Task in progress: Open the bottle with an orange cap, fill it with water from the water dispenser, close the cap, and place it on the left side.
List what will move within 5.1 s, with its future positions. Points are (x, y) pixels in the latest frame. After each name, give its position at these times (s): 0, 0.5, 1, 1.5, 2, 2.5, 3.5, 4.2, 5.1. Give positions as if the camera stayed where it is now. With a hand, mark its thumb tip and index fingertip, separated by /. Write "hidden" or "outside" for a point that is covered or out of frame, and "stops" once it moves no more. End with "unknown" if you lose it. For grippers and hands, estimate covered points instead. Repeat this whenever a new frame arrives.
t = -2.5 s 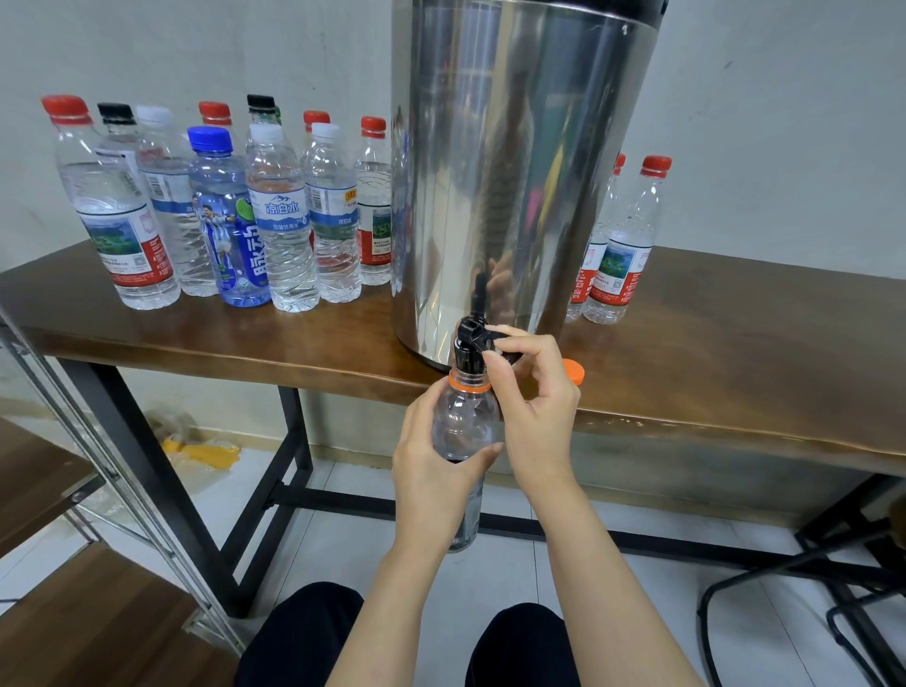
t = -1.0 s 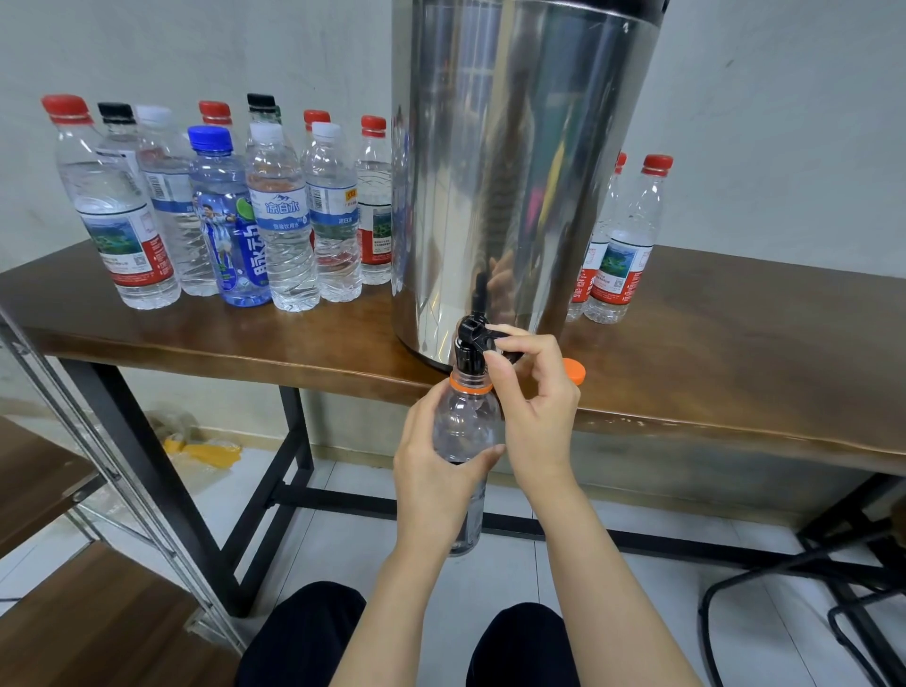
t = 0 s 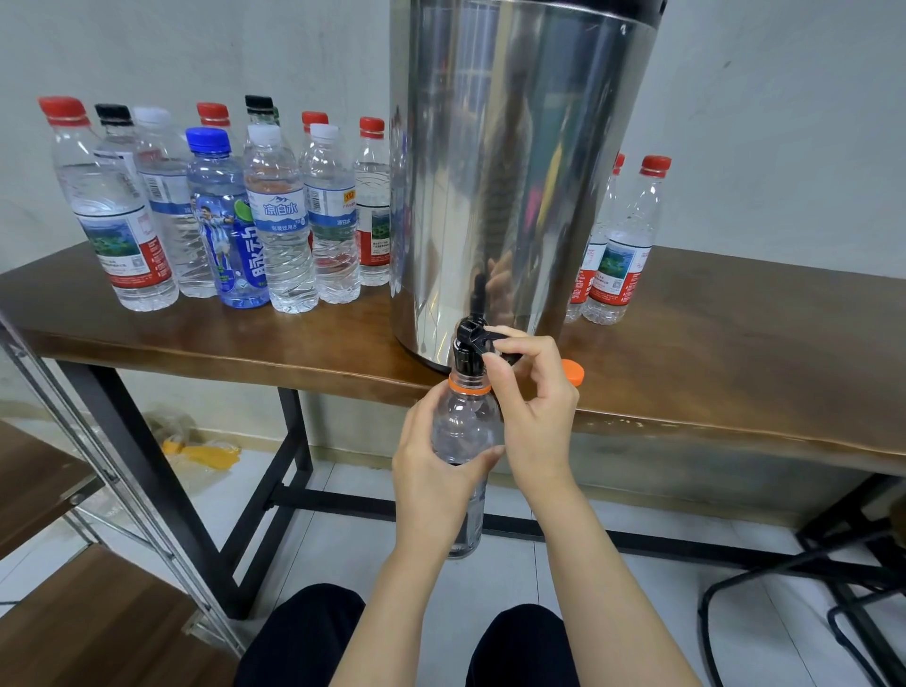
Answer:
clear Gatorade bottle with orange neck ring: (464, 460) (463, 460) (463, 460) (465, 461) (463, 461) (459, 461) (461, 458) (463, 463) (448, 490)
black dispenser tap lever: (497, 344) (497, 344) (497, 343) (497, 345) (500, 350) (501, 350) (499, 345) (474, 307) (473, 307)
left hand: (505, 449)/(458, 380) (504, 448)/(457, 378) (505, 448)/(459, 378) (506, 450)/(458, 379) (504, 452)/(458, 379) (503, 453)/(456, 379) (503, 451)/(458, 377) (506, 455)/(463, 380) (491, 486)/(452, 410)
right hand: (489, 352)/(495, 344) (490, 351)/(496, 342) (490, 351)/(496, 342) (490, 352)/(497, 341) (494, 361)/(488, 344) (498, 362)/(491, 351) (485, 360)/(486, 347) (471, 295)/(467, 299) (545, 388)/(557, 381)

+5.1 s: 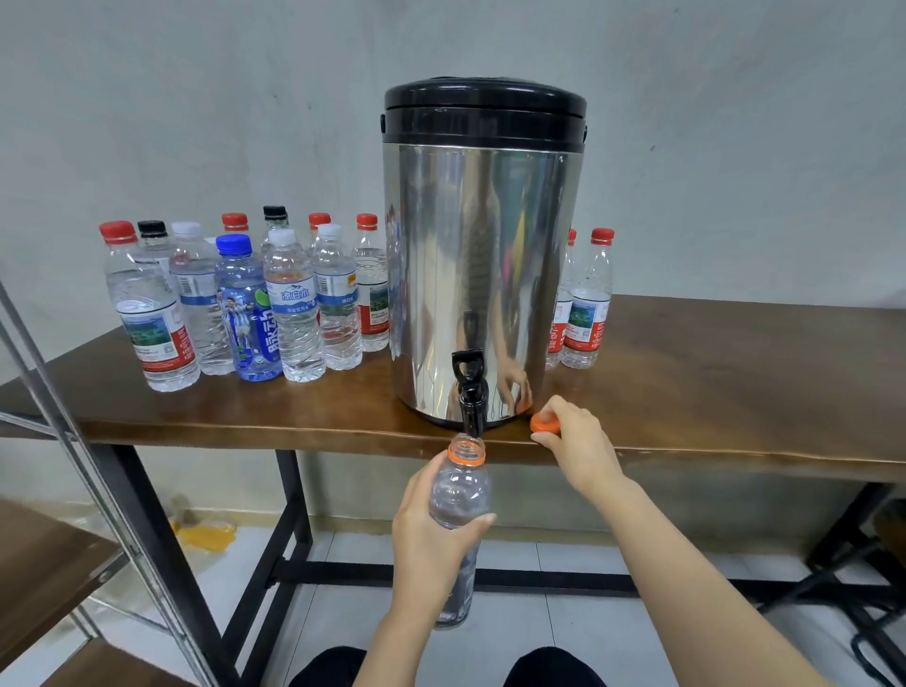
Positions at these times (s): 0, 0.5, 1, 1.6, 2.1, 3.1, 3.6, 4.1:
clear Gatorade bottle with orange neck ring: (459, 525) (406, 507) (323, 495) (289, 494) (280, 486) (212, 331) (217, 345) (217, 345)
orange bottle cap: (545, 424) (482, 363) (323, 398) (279, 404) (272, 396) (191, 248) (176, 241) (176, 241)
left hand: (495, 520)/(455, 454) (446, 500)/(396, 431) (370, 489)/(313, 418) (333, 486)/(275, 417) (324, 473)/(265, 408) (252, 325)/(155, 284) (251, 381)/(171, 347) (242, 377)/(163, 343)
right hand: (534, 429)/(543, 422) (480, 375)/(472, 340) (332, 413)/(296, 386) (281, 405)/(266, 356) (275, 402)/(271, 360) (327, 393)/(328, 387) stops

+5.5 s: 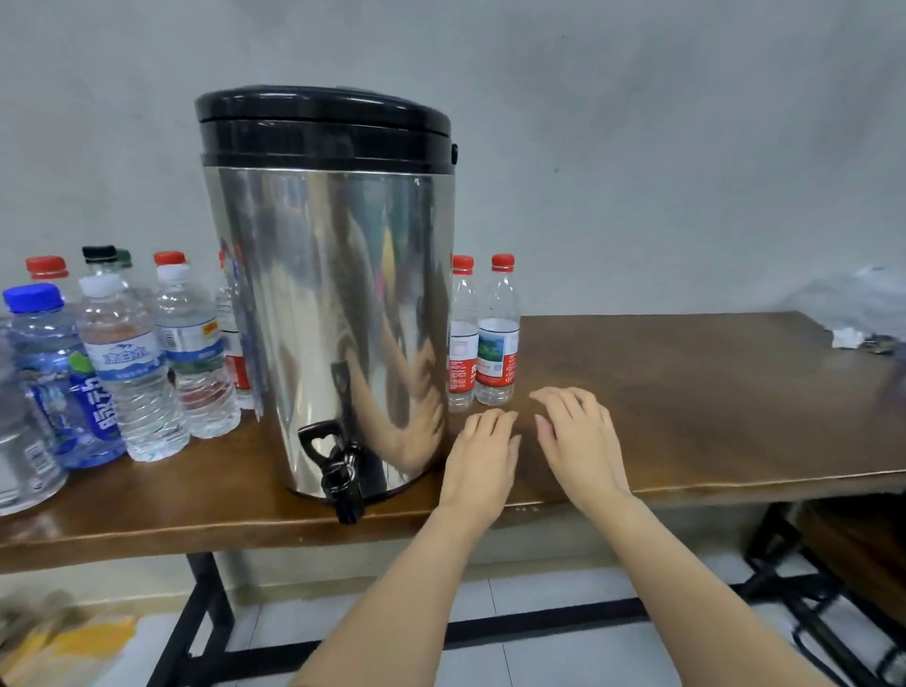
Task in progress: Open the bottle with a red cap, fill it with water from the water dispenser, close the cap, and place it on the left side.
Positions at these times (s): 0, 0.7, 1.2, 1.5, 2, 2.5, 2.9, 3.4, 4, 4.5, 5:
clear bottle with red, white and green label: (497, 334) (497, 334) (505, 335) (524, 351) (528, 397) (478, 470) (434, 519) (400, 541) (398, 620) (373, 614) (369, 613)
red bottle cap: (503, 262) (503, 262) (521, 268) (537, 285) (549, 293) (461, 359) (404, 414) (297, 411) (241, 484) (223, 487) (199, 492)
left hand: (516, 430)/(512, 404) (515, 424)/(498, 389) (513, 424)/(497, 392) (519, 423)/(483, 374) (551, 461)/(492, 376) (451, 366)/(471, 321) (433, 423)/(417, 384) (328, 402)/(310, 379) (259, 483)/(252, 468) (260, 436)/(265, 410) (343, 452)/(349, 443)
right hand: (542, 419)/(536, 399) (485, 329)/(519, 238) (492, 329)/(517, 262) (513, 341)/(532, 271) (500, 401)/(560, 307) (426, 482)/(472, 386) (384, 535)/(444, 434) (357, 559)/(409, 463) (349, 621)/(406, 539) (322, 608)/(376, 536) (312, 607)/(372, 536)

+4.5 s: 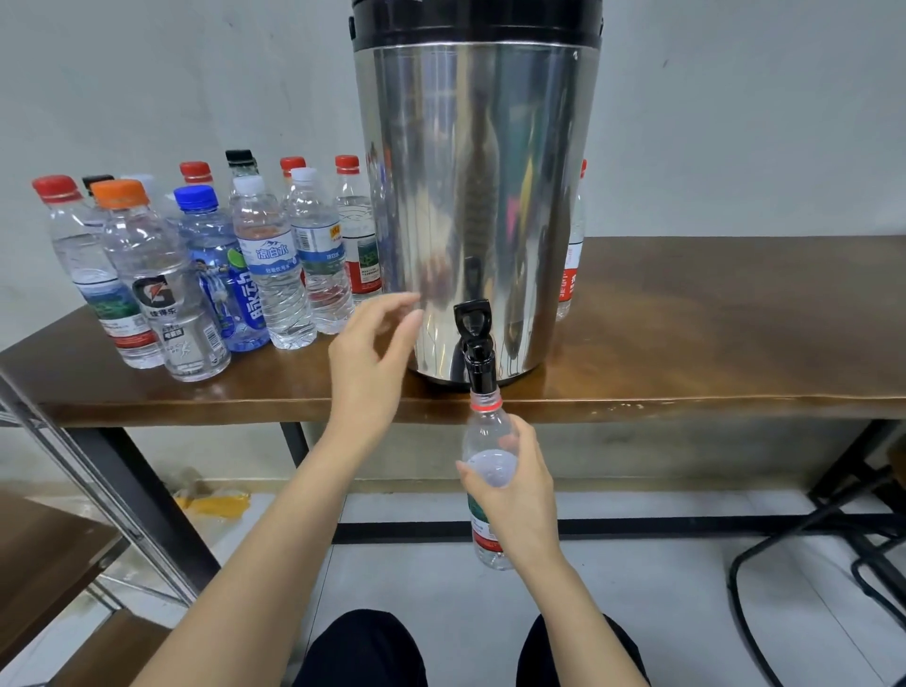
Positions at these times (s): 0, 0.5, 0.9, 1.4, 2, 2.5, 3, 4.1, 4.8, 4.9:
clear bottle with red, white and green label: (491, 479) (488, 478) (480, 476) (484, 465) (476, 470) stops
black dispenser tap lever: (473, 317) (472, 318) (458, 316) (453, 331) (447, 350) (436, 352) stops
left hand: (414, 315)/(416, 293) (484, 333)/(491, 325) (471, 328)/(476, 320) (504, 386)/(479, 348) (437, 363)/(451, 355) (427, 358)/(442, 357) stops
right hand: (458, 465)/(499, 414) (450, 463)/(495, 415) (443, 459)/(485, 408) (448, 457)/(487, 400) (441, 454)/(486, 394) (436, 458)/(480, 397) stops

